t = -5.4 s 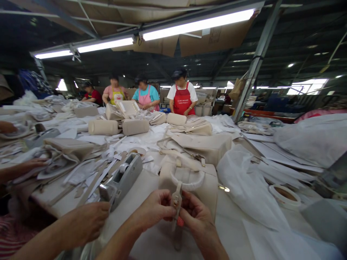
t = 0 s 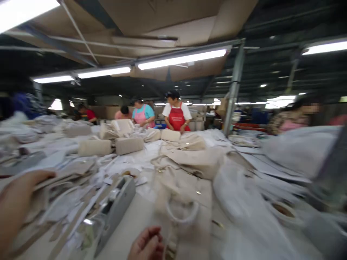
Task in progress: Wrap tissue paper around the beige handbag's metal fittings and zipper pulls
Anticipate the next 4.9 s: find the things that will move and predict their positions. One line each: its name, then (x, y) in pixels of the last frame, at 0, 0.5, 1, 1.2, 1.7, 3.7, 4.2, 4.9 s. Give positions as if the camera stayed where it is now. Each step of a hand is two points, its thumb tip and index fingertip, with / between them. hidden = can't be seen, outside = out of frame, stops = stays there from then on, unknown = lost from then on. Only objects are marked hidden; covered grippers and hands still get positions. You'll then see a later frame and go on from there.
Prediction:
right hand: (263, 238)/(264, 242) outside outside outside outside/(289, 240) unknown

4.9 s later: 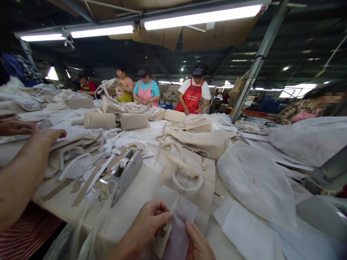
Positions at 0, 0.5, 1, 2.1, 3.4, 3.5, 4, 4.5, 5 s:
white tissue paper sheet: (176, 222) (176, 226) (176, 228) (173, 223) (175, 224) (175, 224) (173, 229) (171, 219) (174, 219)
left hand: (175, 214)/(168, 216) (173, 222)/(168, 222) (172, 222)/(168, 225) (171, 233)/(169, 215) (175, 231)/(172, 212) (174, 231)/(171, 212) (170, 233)/(171, 212) (171, 224)/(171, 203) (171, 221)/(172, 206)
right hand: (184, 219)/(177, 216) (185, 220)/(179, 218) (174, 231)/(174, 217) unknown

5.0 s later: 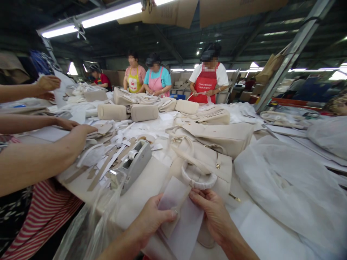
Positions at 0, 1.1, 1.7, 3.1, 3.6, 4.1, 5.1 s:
white tissue paper sheet: (182, 217) (188, 224) (189, 228) (211, 233) (205, 233) (189, 231) (191, 230)
left hand: (177, 219)/(180, 202) (179, 231)/(176, 225) (188, 212)/(186, 211) (205, 197)/(201, 199) (204, 220)/(201, 216) (196, 209)/(193, 210) (192, 201)/(190, 205)
right hand: (190, 191)/(190, 187) (185, 193)/(184, 193) (185, 195)/(185, 195) unknown

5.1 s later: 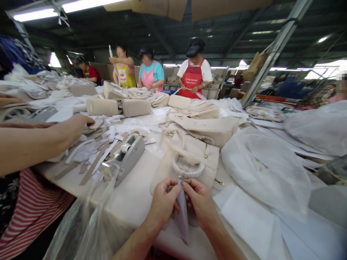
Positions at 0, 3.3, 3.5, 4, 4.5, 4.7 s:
white tissue paper sheet: (182, 211) hidden hidden (181, 199) (173, 206) (173, 204)
left hand: (182, 187)/(181, 190) (181, 190)/(182, 199) (180, 193)/(183, 199) (181, 195)/(187, 199) (179, 188)/(176, 192) (178, 185)/(170, 192)
right hand: (181, 180)/(181, 188) (212, 214)/(211, 224) (183, 192)/(187, 202) (183, 188)/(185, 195) (178, 190)/(183, 200) (174, 187)/(174, 188)

